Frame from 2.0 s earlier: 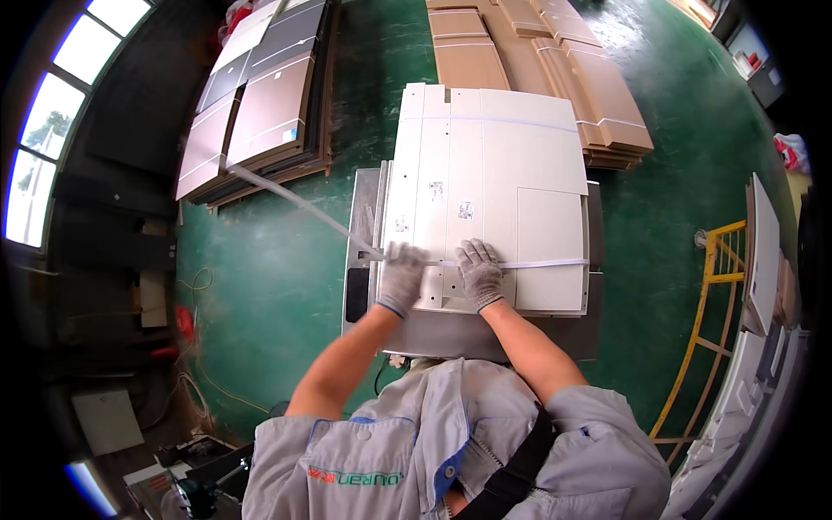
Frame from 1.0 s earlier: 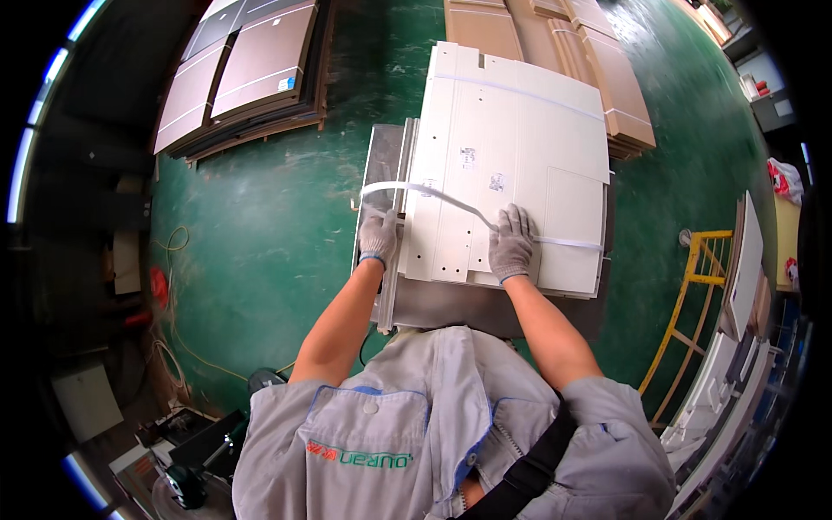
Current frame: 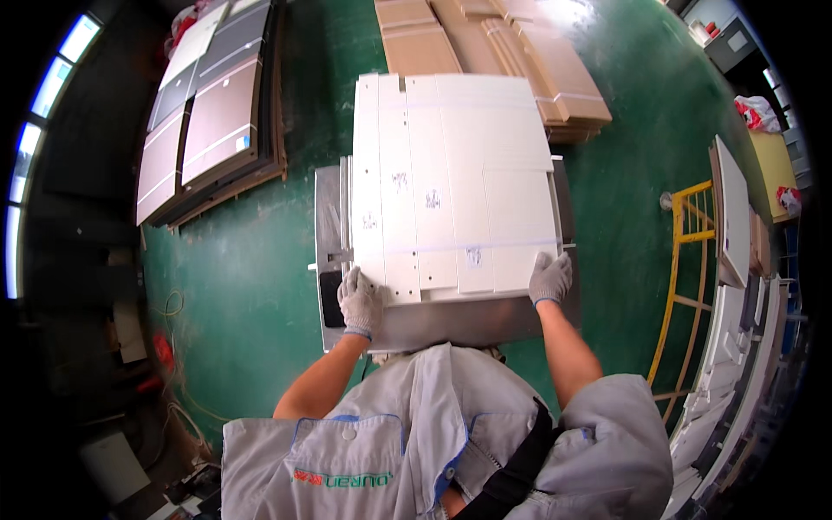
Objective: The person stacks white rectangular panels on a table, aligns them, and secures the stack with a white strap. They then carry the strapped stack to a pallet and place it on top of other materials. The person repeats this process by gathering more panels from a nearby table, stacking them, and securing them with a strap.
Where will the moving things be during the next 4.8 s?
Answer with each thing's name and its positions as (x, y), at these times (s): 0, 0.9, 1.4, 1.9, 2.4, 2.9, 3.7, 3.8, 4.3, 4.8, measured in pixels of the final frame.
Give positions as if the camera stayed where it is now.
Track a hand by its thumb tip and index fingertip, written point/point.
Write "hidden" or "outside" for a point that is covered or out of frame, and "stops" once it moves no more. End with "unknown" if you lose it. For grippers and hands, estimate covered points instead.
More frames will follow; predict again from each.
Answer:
strapped stack of white panels: (455, 186) (453, 183) (458, 188) (460, 198) (482, 329) (469, 329) (283, 323) (248, 330) (157, 297) (136, 261)
white plastic strap: (455, 248) (453, 248) (460, 243) (469, 248) (482, 410) (473, 414) (336, 430) (303, 427) (193, 358) (150, 297)
left hand: (377, 292)/(359, 271) (380, 271)/(358, 273) (370, 262)/(357, 275) (383, 260)/(362, 277) (409, 406)/(396, 401) (398, 343)/(395, 351) (226, 393)/(240, 386) (205, 396)/(219, 391) (137, 354)/(149, 351) (119, 299)/(132, 305)
right hand: (541, 255)/(568, 253) (548, 240)/(551, 264) (551, 237)/(547, 243) (562, 245)/(560, 255) (578, 387)/(558, 380) (574, 340)/(562, 333) (385, 328)/(396, 325) (325, 324)/(339, 311) (178, 263)/(191, 261) (142, 225)/(154, 225)

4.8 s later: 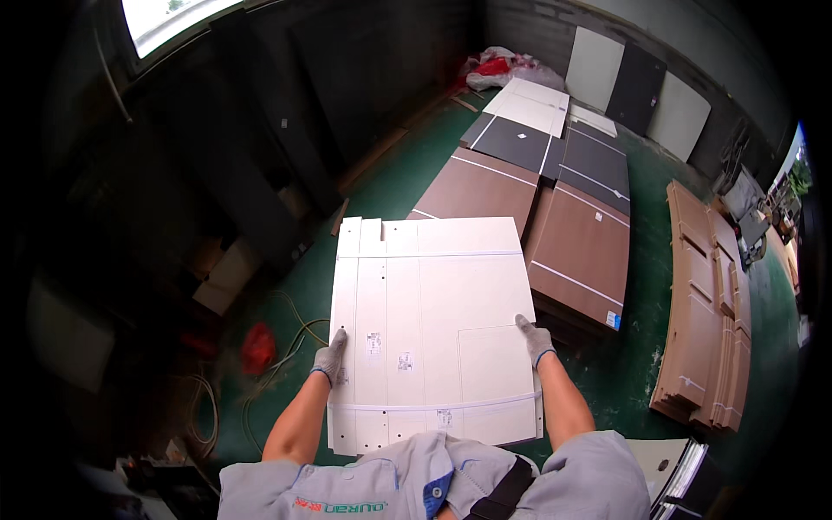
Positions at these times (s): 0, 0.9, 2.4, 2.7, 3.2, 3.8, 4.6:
strapped stack of white panels: (433, 328) (446, 225) (456, 197) (456, 204) (451, 200) (453, 206) (464, 202)
white plastic strap: (435, 407) (429, 265) (448, 220) (452, 229) stops
left hand: (345, 335)/(348, 352) (385, 225)/(375, 247) (405, 213)/(397, 225) (408, 221)/(399, 233) (397, 237)/(387, 246) (411, 237)/(412, 245) (367, 219)/(360, 221)
right hand: (519, 322)/(518, 331) (502, 298)/(502, 314) (500, 258)/(501, 270) (512, 273)/(509, 286) (507, 274)/(510, 283) (499, 265)/(507, 273) (436, 305)/(444, 321)

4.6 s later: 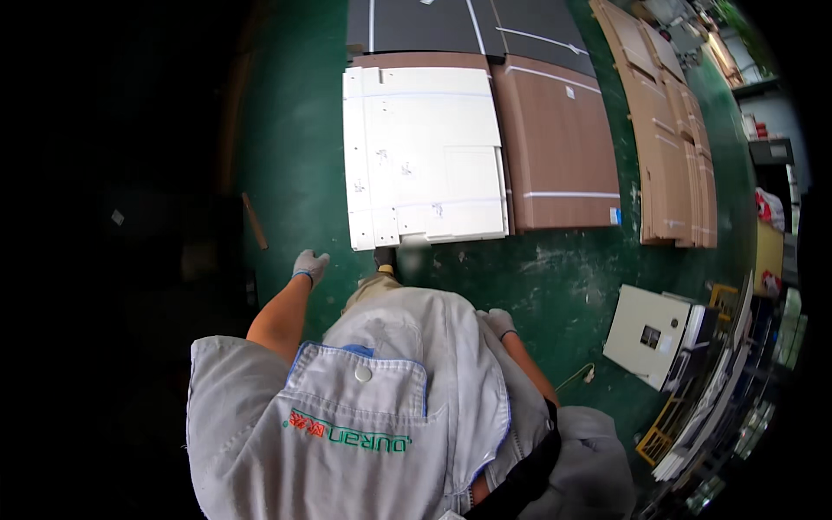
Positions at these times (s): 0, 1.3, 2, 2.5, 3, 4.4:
left hand: (327, 257)/(315, 256) (554, 256)/(547, 251) (574, 353)/(572, 342) (630, 429)/(629, 423) (633, 397)/(631, 393) (696, 383)/(695, 379)
right hand: (475, 312)/(486, 316) (416, 390)/(400, 388) (512, 461)/(512, 458) (541, 469)/(538, 467) (602, 473)/(598, 473) (684, 425)/(680, 427)

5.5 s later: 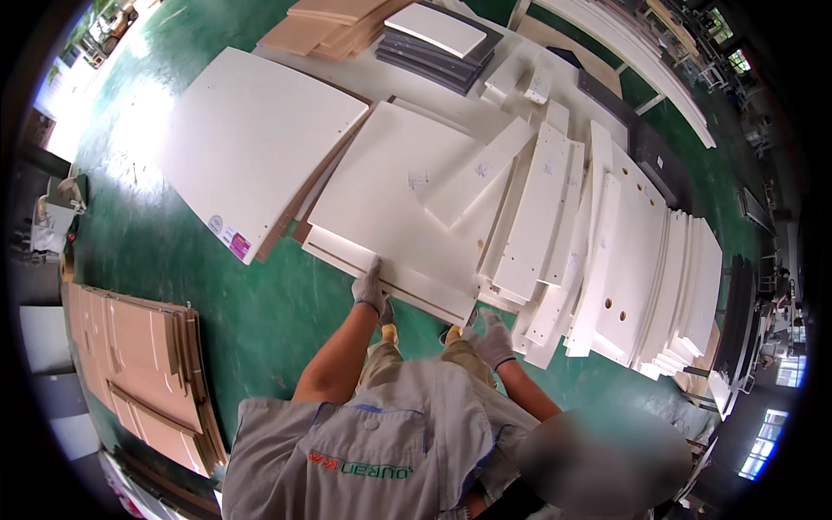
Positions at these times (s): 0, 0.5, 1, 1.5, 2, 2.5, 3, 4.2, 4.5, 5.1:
stack of wide white panels: (400, 208) (395, 214) (399, 229) (395, 222) (384, 234) (380, 239) (384, 234) (396, 251) (405, 265) (337, 228)
short white slat with label: (480, 170) (480, 170) (470, 198) (464, 197) (456, 212) (459, 210) (428, 156) (442, 164) (457, 176) (367, 105)
left hand: (377, 259)/(377, 263) (315, 245)/(284, 237) (329, 265)/(309, 249) (319, 251)/(311, 236) (304, 261)/(301, 243) (301, 275)/(299, 275) (298, 272)/(308, 274) (330, 233)/(327, 238) (335, 231)/(328, 242) (246, 209)/(255, 227)
right hand: (467, 330)/(485, 307) (440, 308)/(465, 296) (448, 321)/(469, 312) (441, 299)/(455, 295) (426, 308)/(456, 307) (433, 220)/(473, 213) (433, 165)/(432, 146) (460, 289)/(458, 295) (472, 302)/(470, 319) (422, 239)/(427, 262)

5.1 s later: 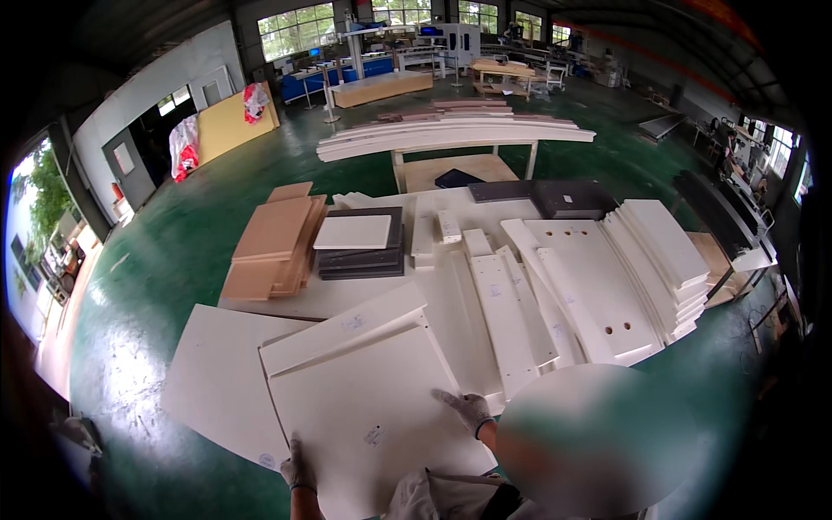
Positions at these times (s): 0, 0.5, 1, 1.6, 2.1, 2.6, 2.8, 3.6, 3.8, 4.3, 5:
stack of wide white panels: (374, 422) (288, 440) (287, 440) (285, 442) (295, 443) (271, 411) (266, 413) (281, 407) stops
short white slat with label: (346, 326) (264, 357) (261, 361) (257, 370) (260, 364) (249, 343) (246, 349) (257, 337) stops
wide white drilled slat: (504, 322) (504, 322) (504, 322) (504, 322) (504, 322) (504, 322) (504, 322) (504, 322) (496, 316) (461, 332) (225, 420)
left hand: (291, 439)/(304, 451) (234, 455)/(238, 471) (252, 506)/(255, 512) (260, 509)/(273, 502) (244, 498)/(252, 502) (230, 452)/(243, 469) (232, 453)/(245, 464) (312, 426)/(294, 417) (425, 401)/(414, 392) (467, 389)/(463, 393) (236, 458)/(236, 454)
right hand: (439, 395)/(453, 408) (354, 416)/(369, 430) (303, 342)/(318, 319) (265, 365)/(276, 347) (316, 412)/(336, 388) (335, 431)/(359, 435) (330, 436)/(349, 432) (487, 392)/(520, 368) (496, 388)/(526, 360) (466, 415)/(482, 394) (417, 428)/(426, 418)

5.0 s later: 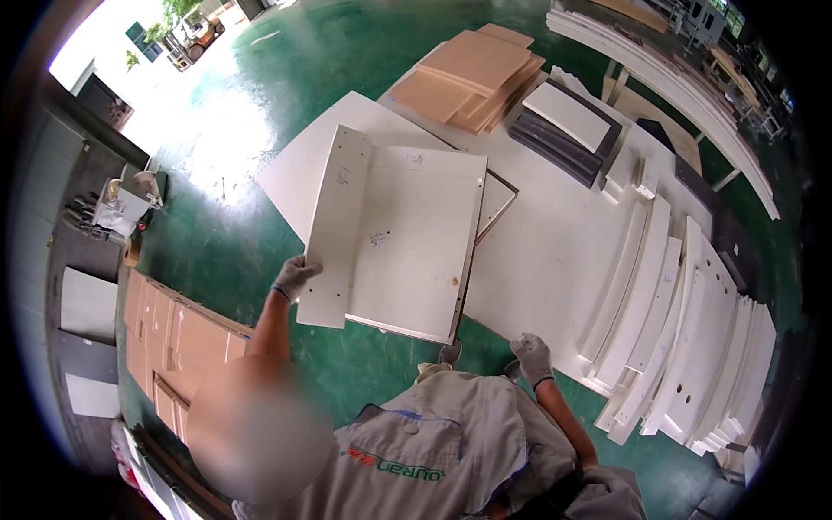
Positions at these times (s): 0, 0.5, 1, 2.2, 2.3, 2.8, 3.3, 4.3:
narrow white drilled slat: (663, 302) (663, 302) (663, 302) (622, 321) (619, 312) (553, 293) (541, 295) (431, 242)
narrow white slat with label: hidden hidden hidden (654, 310) (654, 310) (654, 310) (652, 313) (598, 332)
long white slat: (656, 356) (656, 356) (656, 356) (656, 356) (656, 356) (663, 331) (678, 337) (678, 337)
left hand: (319, 267)/(320, 262) (331, 274)/(299, 247) (425, 286)/(414, 259) (599, 352)/(593, 351) (582, 348)/(574, 348) (513, 335)/(508, 334) (502, 342)/(498, 340) (416, 291)/(408, 298)
right hand: (514, 343)/(524, 337) (534, 375)/(544, 374) (595, 383)/(614, 385) (632, 382)/(649, 378) (649, 390)/(667, 389) (632, 374)/(651, 350) (616, 356)/(645, 349) (554, 365)/(560, 351)

